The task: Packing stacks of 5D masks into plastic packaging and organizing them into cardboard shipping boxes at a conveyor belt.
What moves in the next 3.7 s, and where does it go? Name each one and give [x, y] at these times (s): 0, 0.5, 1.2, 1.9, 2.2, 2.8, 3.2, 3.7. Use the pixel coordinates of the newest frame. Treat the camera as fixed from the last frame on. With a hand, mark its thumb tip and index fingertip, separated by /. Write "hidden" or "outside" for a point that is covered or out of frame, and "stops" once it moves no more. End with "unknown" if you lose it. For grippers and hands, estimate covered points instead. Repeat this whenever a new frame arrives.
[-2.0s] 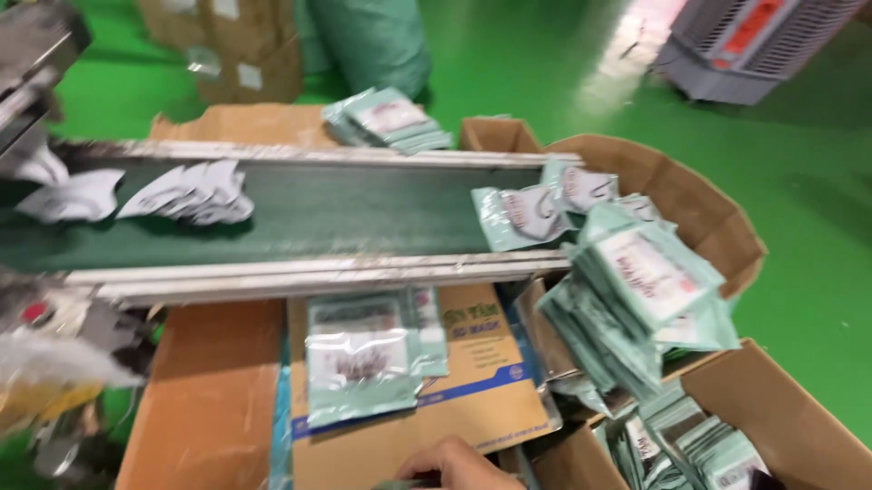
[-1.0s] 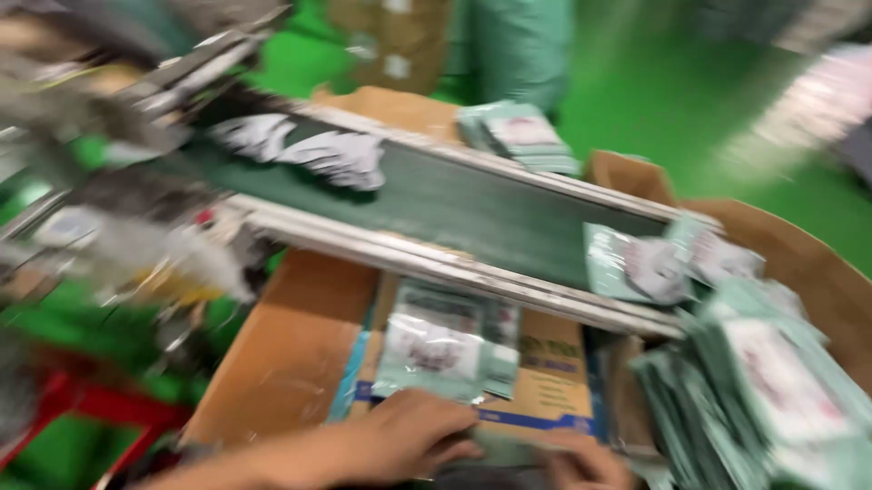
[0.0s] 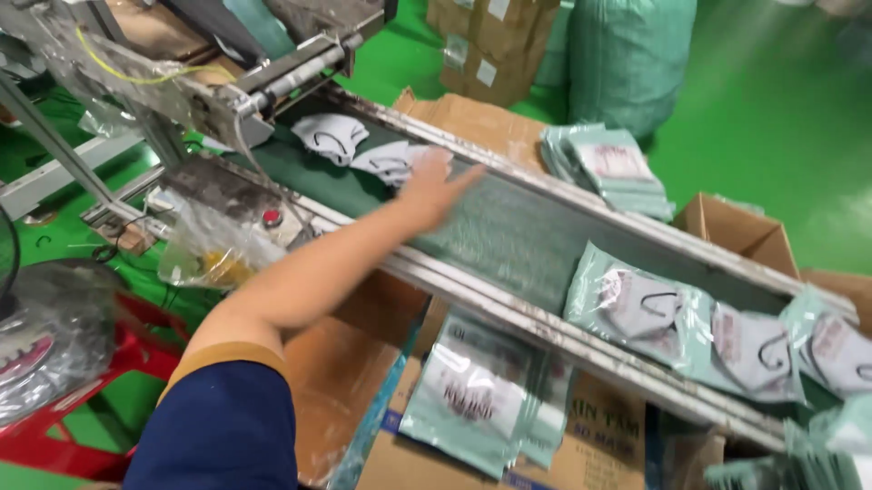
stack of grey masks: [391, 163] [475, 172] [463, 397] [432, 403] [380, 449] outside [386, 420] [441, 442]
mint green mask pouch: [470, 392] [470, 392] [470, 392] [470, 392] [470, 392] [436, 368] [420, 415] [398, 448]
left hand: [450, 213]/[488, 171] [457, 189]/[466, 178] [419, 428]/[431, 386] [394, 461]/[412, 373] [365, 435]/[381, 407] [439, 483]/[455, 470] [425, 414]/[438, 398] [442, 448]/[463, 447]

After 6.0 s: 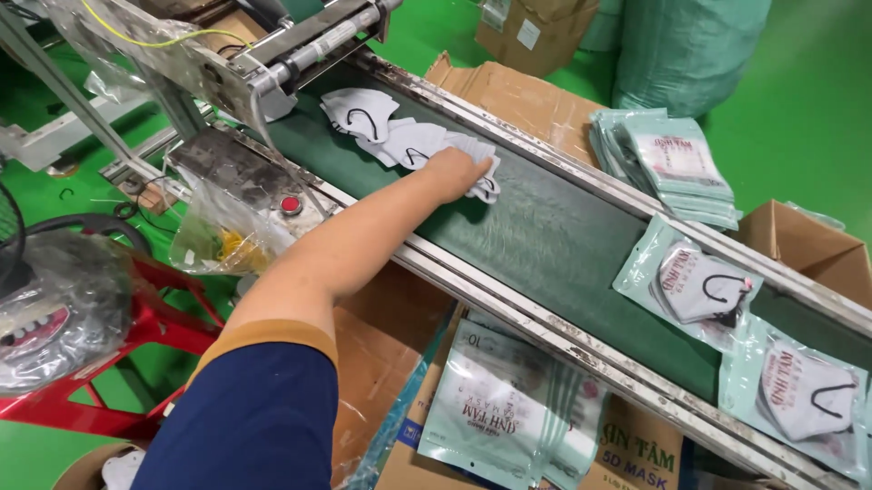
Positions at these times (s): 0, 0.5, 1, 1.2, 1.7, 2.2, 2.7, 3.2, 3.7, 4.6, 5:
stack of grey masks: [443, 154] [609, 306] [579, 375] [576, 381] [503, 422] [437, 435] [400, 416] [416, 449] [366, 423] outside [470, 432]
grey folded mask: [358, 113] [358, 113] [397, 133] [421, 126] [493, 464] hidden hidden hidden hidden hidden hidden
mint green mask pouch: [490, 404] [490, 404] [490, 404] [490, 404] [490, 404] [490, 404] [490, 404] [490, 404] [490, 404] [509, 453] [529, 484]
left hand: [464, 183]/[487, 162] [595, 320]/[608, 283] [435, 141]/[433, 144] [428, 103]/[420, 113] [468, 395]/[469, 394] [419, 448]/[439, 352] [385, 448]/[399, 374] [397, 446]/[403, 404] [346, 405]/[373, 393] outside [458, 431]/[465, 416]

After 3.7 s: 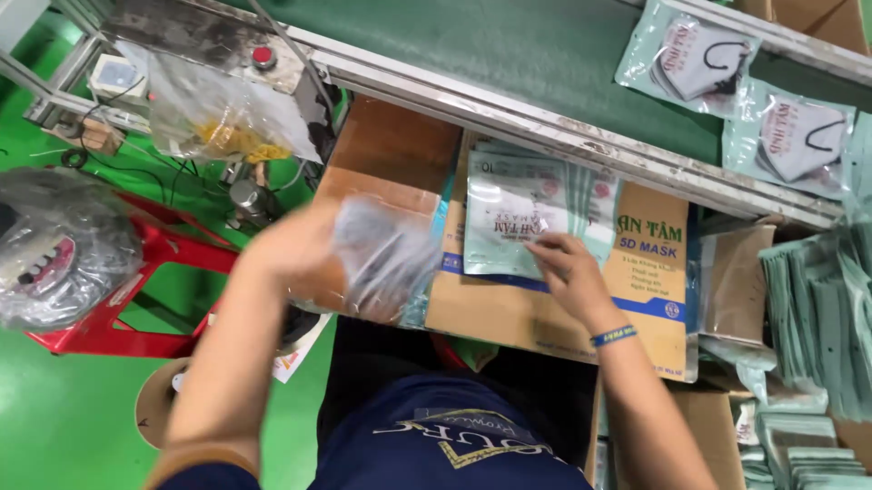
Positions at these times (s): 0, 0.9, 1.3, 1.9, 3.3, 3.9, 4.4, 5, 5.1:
stack of grey masks: [384, 256] [484, 333] [488, 240] [518, 362] hidden hidden hidden hidden hidden
mint green mask pouch: [515, 215] [523, 239] [547, 256] [512, 358] [681, 28] stops
stack of grey masks: hidden hidden hidden hidden outside [538, 173] [450, 288] [456, 271] [453, 265]
left hand: [360, 245]/[383, 233] [446, 326]/[463, 313] [470, 255]/[474, 242] [499, 353]/[496, 339] outside [529, 186]/[520, 107] [434, 285]/[439, 241] [442, 288]/[442, 229] [446, 290]/[445, 227]
right hand: [533, 271]/[523, 249] [513, 248]/[496, 240] [484, 281]/[490, 240] [512, 334]/[511, 317] [651, 293]/[649, 284] [522, 212]/[553, 175] [459, 297]/[469, 262] [449, 301]/[477, 221] [449, 292]/[477, 220]

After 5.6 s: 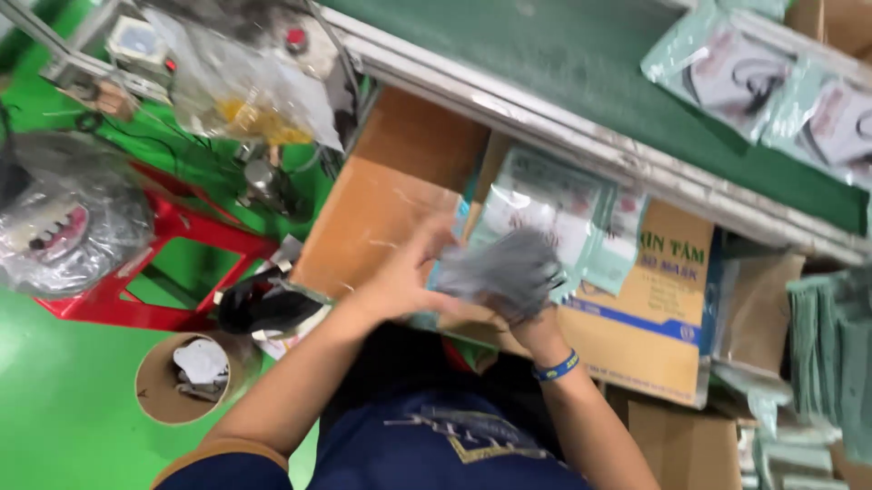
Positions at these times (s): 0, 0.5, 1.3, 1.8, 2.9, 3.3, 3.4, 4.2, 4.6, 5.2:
stack of grey masks: [501, 272] [424, 298] [486, 296] [526, 289] hidden hidden hidden hidden hidden hidden
mint green mask pouch: [538, 215] [538, 215] [542, 296] [519, 294] [542, 376] [755, 123] [730, 140] stops
stack of grey masks: hidden hidden hidden hidden outside outside outside outside [589, 233] [495, 324]
left hand: [459, 305]/[465, 238] [412, 296]/[423, 256] [466, 305]/[482, 285] [484, 292]/[506, 299] [531, 342]/[530, 329] [654, 141]/[654, 78] [589, 159]/[610, 74] [469, 19]/outside [523, 254]/[518, 168] [466, 332]/[478, 285]
right hand: [485, 302]/[485, 280] [525, 297]/[520, 273] [536, 283]/[524, 269] [485, 337]/[481, 304] [628, 368]/[626, 351] [713, 353]/[705, 337] [711, 360]/[699, 346] [618, 332]/[622, 319] [540, 286]/[562, 257] [481, 368]/[516, 289]

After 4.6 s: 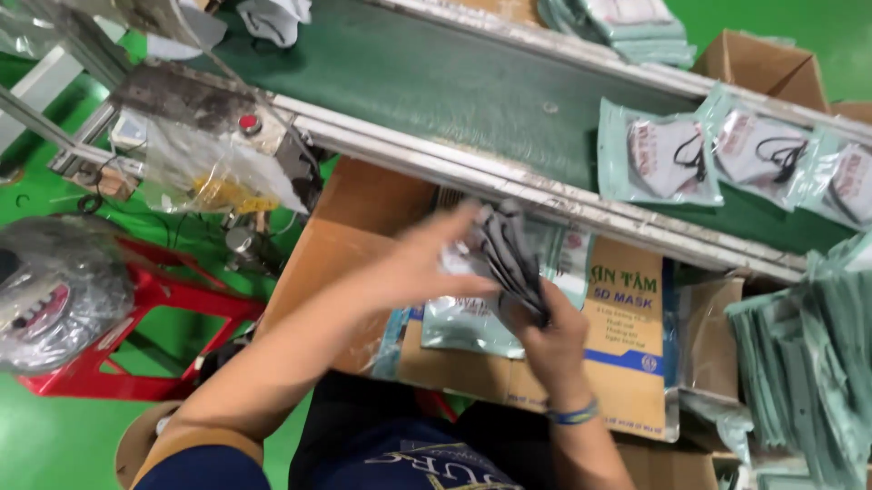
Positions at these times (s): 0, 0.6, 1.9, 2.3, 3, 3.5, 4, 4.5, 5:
stack of grey masks: [510, 259] [452, 349] [440, 335] [445, 349] [457, 355] [462, 401] [445, 388] [431, 329] [480, 434]
mint green mask pouch: [470, 310] [470, 310] [470, 310] [470, 310] [470, 310] [492, 276] [507, 298] [502, 315] [475, 429]
left hand: [486, 279]/[475, 198] [445, 360]/[452, 312] [437, 358]/[442, 326] [435, 346]/[443, 314] [444, 402]/[460, 317] [446, 394]/[468, 337] [442, 375]/[463, 356] [457, 324]/[462, 313] [492, 433]/[499, 410]
right hand: [510, 308]/[528, 278] [462, 395]/[488, 313] [504, 346]/[511, 339] [461, 376]/[469, 316] [449, 380]/[457, 346] [499, 346]/[495, 328] [509, 313]/[491, 306] [459, 337]/[470, 296] [475, 416]/[477, 371]

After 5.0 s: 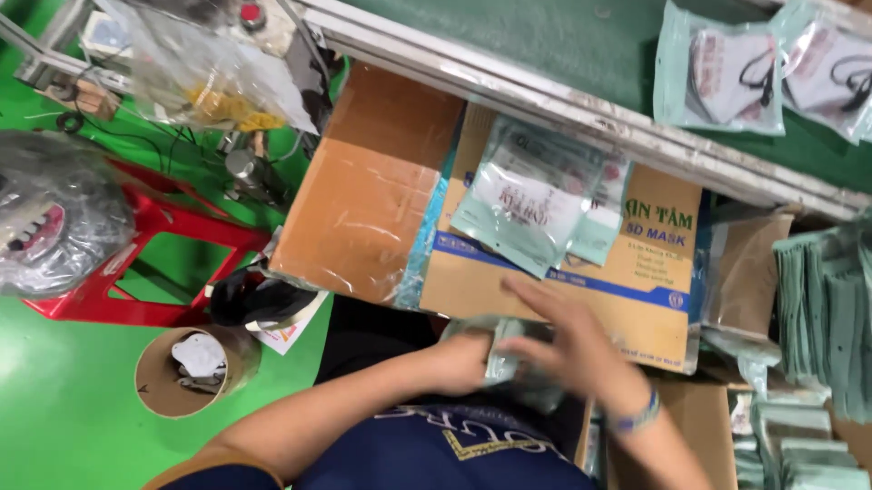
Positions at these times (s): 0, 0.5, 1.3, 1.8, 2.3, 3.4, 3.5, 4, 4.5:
mint green mask pouch: [507, 361] [532, 346] [768, 121] stops
stack of grey masks: hidden hidden outside outside outside [584, 151] [586, 151] [469, 242] [464, 270]
left hand: [513, 366]/[519, 345] [506, 322]/[505, 312] [601, 182]/[623, 109] [420, 38]/outside outside [572, 116]/[550, 127] [598, 151]/[565, 173] [453, 270]/[460, 215] [452, 283]/[455, 244]
right hand: [501, 349]/[503, 306] [544, 322]/[540, 314] [652, 303]/[650, 297] unknown

